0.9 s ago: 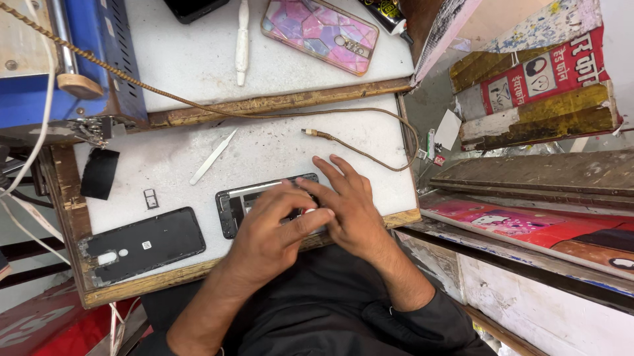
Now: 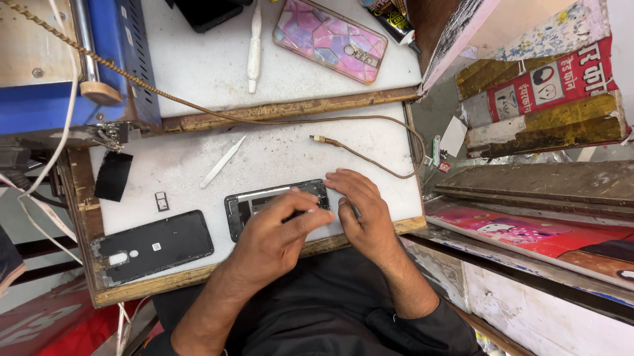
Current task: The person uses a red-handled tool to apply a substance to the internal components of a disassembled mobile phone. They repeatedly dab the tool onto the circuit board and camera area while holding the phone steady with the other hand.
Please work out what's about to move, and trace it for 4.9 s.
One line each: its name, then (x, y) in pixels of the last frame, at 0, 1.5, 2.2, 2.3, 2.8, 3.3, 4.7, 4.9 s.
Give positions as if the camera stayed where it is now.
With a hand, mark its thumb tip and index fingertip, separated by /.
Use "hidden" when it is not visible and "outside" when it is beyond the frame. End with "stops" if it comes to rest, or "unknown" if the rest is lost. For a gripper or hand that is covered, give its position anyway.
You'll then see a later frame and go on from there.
red-handled screwdriver: hidden (144, 257) (245, 196) (270, 177) (284, 162) (289, 158) (313, 173) hidden
left hand: (315, 227)/(335, 211) (164, 250)/(110, 240) (264, 200)/(219, 167) (288, 184)/(249, 148) (303, 166)/(266, 133) (308, 162)/(274, 129) (322, 174)/(311, 149) (322, 182)/(345, 170)
right hand: (345, 200)/(327, 180) (339, 199)/(323, 182) (340, 200)/(329, 178) (343, 198)/(331, 175) (354, 188)/(341, 164) (351, 192)/(337, 168) (344, 191)/(332, 165) (343, 192)/(333, 168)

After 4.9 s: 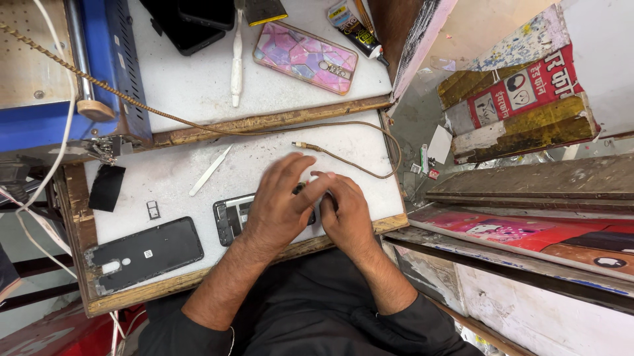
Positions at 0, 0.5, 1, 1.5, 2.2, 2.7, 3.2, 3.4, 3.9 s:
red-handled screwdriver: hidden hidden hidden hidden hidden (237, 198) (160, 247) (164, 244) (166, 241)
left hand: (306, 187)/(324, 173) (311, 192)/(332, 173) (309, 189)/(329, 167) (305, 193)/(325, 173) (304, 191)/(324, 172) (249, 205)/(238, 177) (170, 252)/(162, 229) (173, 253)/(166, 229) (176, 250)/(169, 227)
right hand: (327, 195)/(315, 173) (329, 197)/(322, 175) (334, 196)/(326, 178) (332, 198)/(324, 182) (326, 196)/(317, 182) (323, 194)/(313, 179) (300, 141)/(292, 120) (297, 143)/(292, 114) (259, 107)/(257, 90)

